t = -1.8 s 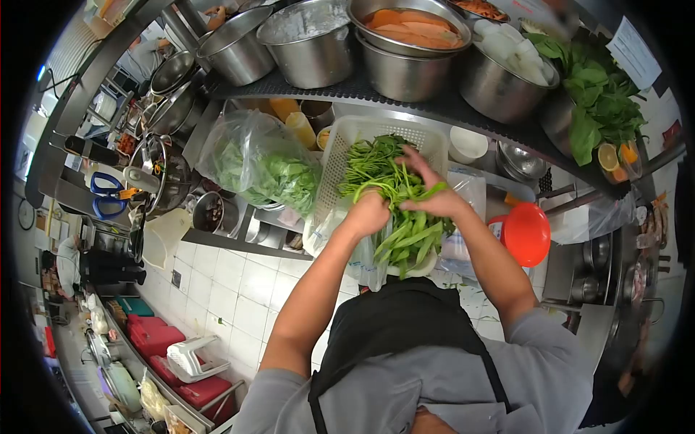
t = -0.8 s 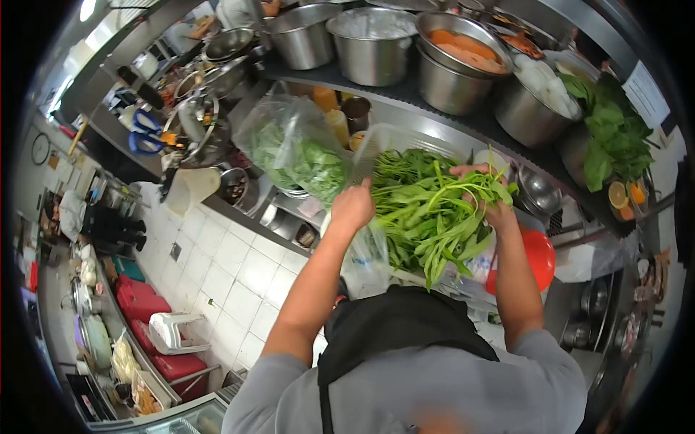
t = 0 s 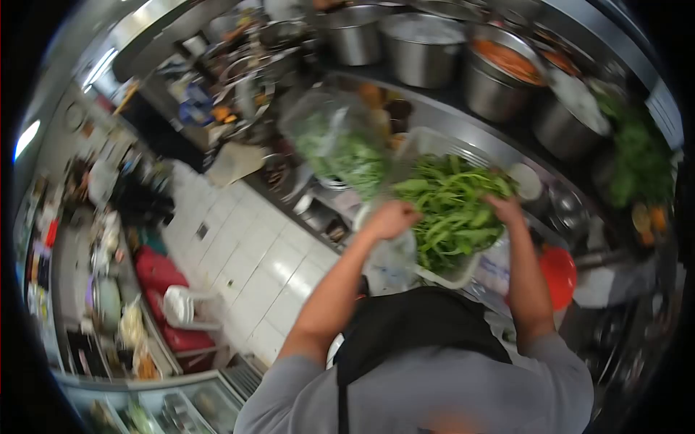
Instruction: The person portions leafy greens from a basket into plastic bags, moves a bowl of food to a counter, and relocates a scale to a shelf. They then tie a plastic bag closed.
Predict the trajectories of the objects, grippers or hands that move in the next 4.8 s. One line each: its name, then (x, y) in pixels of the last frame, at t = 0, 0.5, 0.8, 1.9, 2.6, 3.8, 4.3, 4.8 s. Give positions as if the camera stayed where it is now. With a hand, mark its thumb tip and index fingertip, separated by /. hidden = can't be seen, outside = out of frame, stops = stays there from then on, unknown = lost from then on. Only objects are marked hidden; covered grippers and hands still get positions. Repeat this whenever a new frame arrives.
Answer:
clear plastic zip bag: (392, 260) (412, 249) (418, 239) (457, 153) (434, 154) (445, 193) (449, 200) (455, 214)
bunch of leafy greens: (456, 212) (462, 224) (468, 220) (455, 228) (449, 196) (434, 200) (438, 203) (449, 228)
left hand: (419, 216)/(410, 220) (451, 208)/(448, 205) (457, 199)/(449, 190) (455, 168)/(456, 171) (436, 198)/(434, 202) (446, 232)/(427, 225) (430, 154)/(431, 148) (446, 209)/(440, 209)
right hand: (481, 196)/(486, 178) (455, 218)/(457, 180) (464, 199)/(466, 183) (454, 192)/(450, 191) (450, 155)/(438, 154) (433, 196)/(430, 181) (439, 170)/(439, 157) (439, 221)/(435, 211)

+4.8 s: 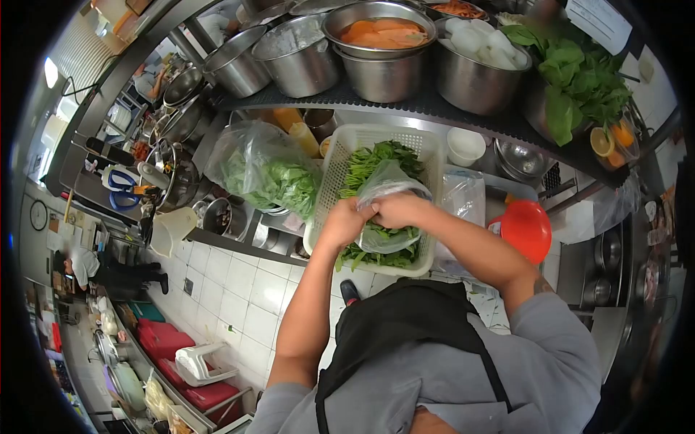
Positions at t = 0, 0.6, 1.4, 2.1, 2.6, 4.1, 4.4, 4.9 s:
clear plastic zip bag: (391, 206) (292, 225) (294, 249) (315, 245) (327, 218) (362, 213) (375, 198) (369, 204)
bunch of leafy greens: (389, 222) (292, 218) (297, 247) (313, 240) (325, 246) hidden hidden hidden
handful of leafy greens: hidden hidden (395, 199) (404, 191) (402, 185) (397, 237) (378, 213) (362, 204)
left hand: (376, 207)/(372, 207) (237, 189)/(249, 202) (231, 223)/(246, 234) (254, 208)/(270, 219) (276, 172)/(294, 179) (389, 204)/(391, 216) (366, 209)/(358, 217) (378, 223)/(378, 234)
right hand: (378, 218)/(372, 208) (382, 207)/(382, 202) (385, 188)/(385, 181) (382, 167)/(397, 145) (401, 146)/(401, 144) (366, 210)/(362, 210) (366, 186)/(360, 189) (372, 188)/(377, 191)

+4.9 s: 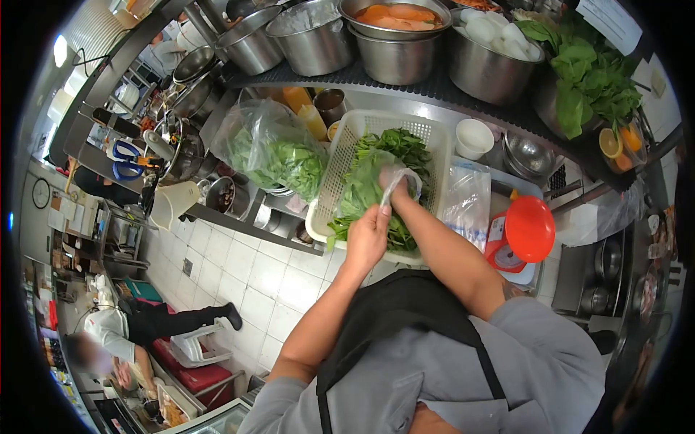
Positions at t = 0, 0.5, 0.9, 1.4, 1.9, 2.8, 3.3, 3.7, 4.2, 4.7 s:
clear plastic zip bag: (375, 187) (402, 192) (353, 175) (379, 246) (471, 322) (539, 347) (519, 258) (514, 229) (519, 211) (528, 212)
left hand: (383, 206)/(382, 218) (377, 186)/(378, 196) (320, 133)/(314, 135) (344, 172)/(341, 168) (525, 284)/(501, 267) (524, 326)/(521, 318) (543, 213)/(532, 210) (506, 188)/(506, 192) (502, 181)/(505, 181) (504, 179)/(518, 172)
right hand: (378, 174)/(383, 178) (355, 193)/(355, 185) (384, 201)/(397, 191) (352, 217)/(357, 205) (466, 298)/(472, 287) (545, 346)/(549, 335) (545, 344)/(537, 342) (485, 380)/(476, 387) (500, 366)/(489, 375) (487, 373)/(480, 377)

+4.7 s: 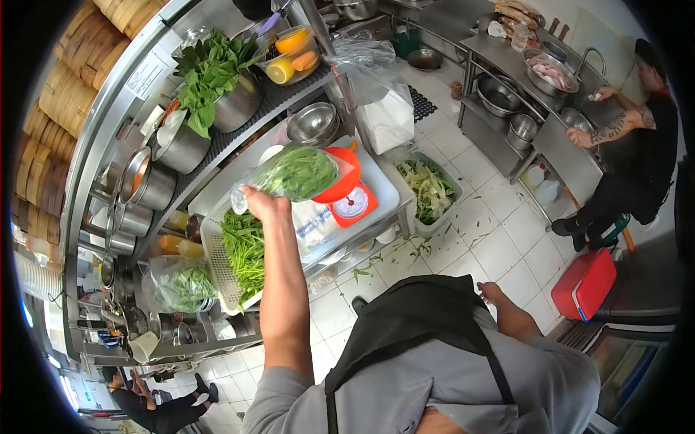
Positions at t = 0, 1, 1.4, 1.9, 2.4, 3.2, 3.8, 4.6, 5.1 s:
clear plastic zip bag: (291, 176) (304, 183) (316, 179) (233, 279) (216, 337) (170, 281) (160, 281) (159, 285) (159, 289)
left hand: (243, 184)/(255, 168) (256, 201)/(262, 208) (276, 185)/(283, 188) (191, 283)/(196, 281) (177, 343)/(180, 341) (149, 290)/(146, 290) (160, 284)/(152, 276) (159, 292)/(152, 290) (185, 312)/(183, 311)
right hand: (477, 283)/(478, 292) (473, 279)/(476, 288) (465, 284)/(473, 289) (440, 273)/(446, 272) (267, 268)/(271, 264) (170, 277)/(173, 272) (311, 235)/(310, 229) (307, 245)/(307, 240) (313, 234)/(314, 231)

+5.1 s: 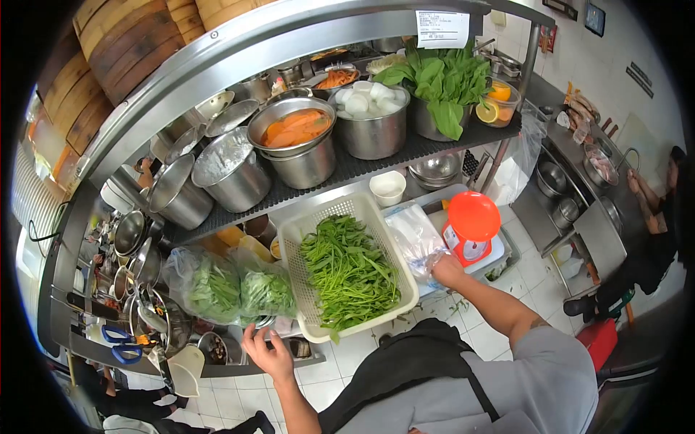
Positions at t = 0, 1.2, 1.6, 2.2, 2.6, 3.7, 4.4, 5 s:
clear plastic zip bag: (418, 241) (424, 256) (433, 255) (495, 237) (440, 274) (334, 281) (338, 274) (353, 313)
left hand: (271, 334)/(267, 331) (366, 316)/(364, 313) (449, 293)/(448, 277) (445, 282)/(442, 277) (407, 264)/(403, 255) (329, 324)/(331, 326) (341, 308)/(344, 308) (321, 329)/(331, 320)
right hand: (434, 269)/(433, 266) (446, 266)/(448, 266) (457, 261)/(458, 262) (513, 198)/(507, 201) (436, 223)/(414, 232) (341, 311)/(359, 313) (363, 302)/(380, 294) (370, 282)/(368, 289)

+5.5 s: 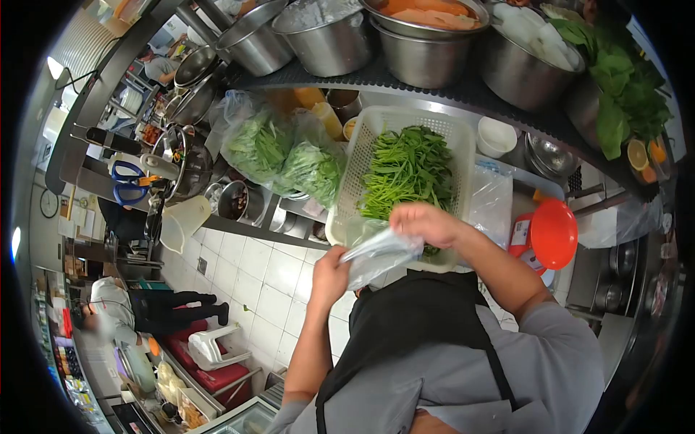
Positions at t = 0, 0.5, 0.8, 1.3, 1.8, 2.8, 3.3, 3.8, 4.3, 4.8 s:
clear plastic zip bag: (378, 252) (301, 293) (299, 298) (301, 253) (314, 223) (357, 210) (351, 191) (342, 175) (385, 138) (381, 152)
bunch of leafy green stalks: (415, 152) (405, 157) (404, 160) (402, 159) (404, 139) (429, 178) (423, 200) (435, 195) (423, 225) (407, 194)
left hand: (348, 257)/(349, 254) (280, 318)/(285, 320) (280, 324)/(285, 326) (280, 280)/(273, 274) (366, 237)/(350, 228) (395, 181)/(398, 170) (406, 196)/(405, 192) (332, 167)/(324, 159) (379, 164)/(385, 163) (379, 188)/(377, 188)
right hand: (395, 235)/(388, 235) (392, 167)/(393, 139) (391, 169)/(391, 146) (392, 162)/(391, 143) (404, 142)/(410, 109) (429, 172)/(432, 139) (412, 194)/(406, 173) (434, 178)/(431, 162) (403, 202)/(391, 181) (403, 143)/(396, 140)

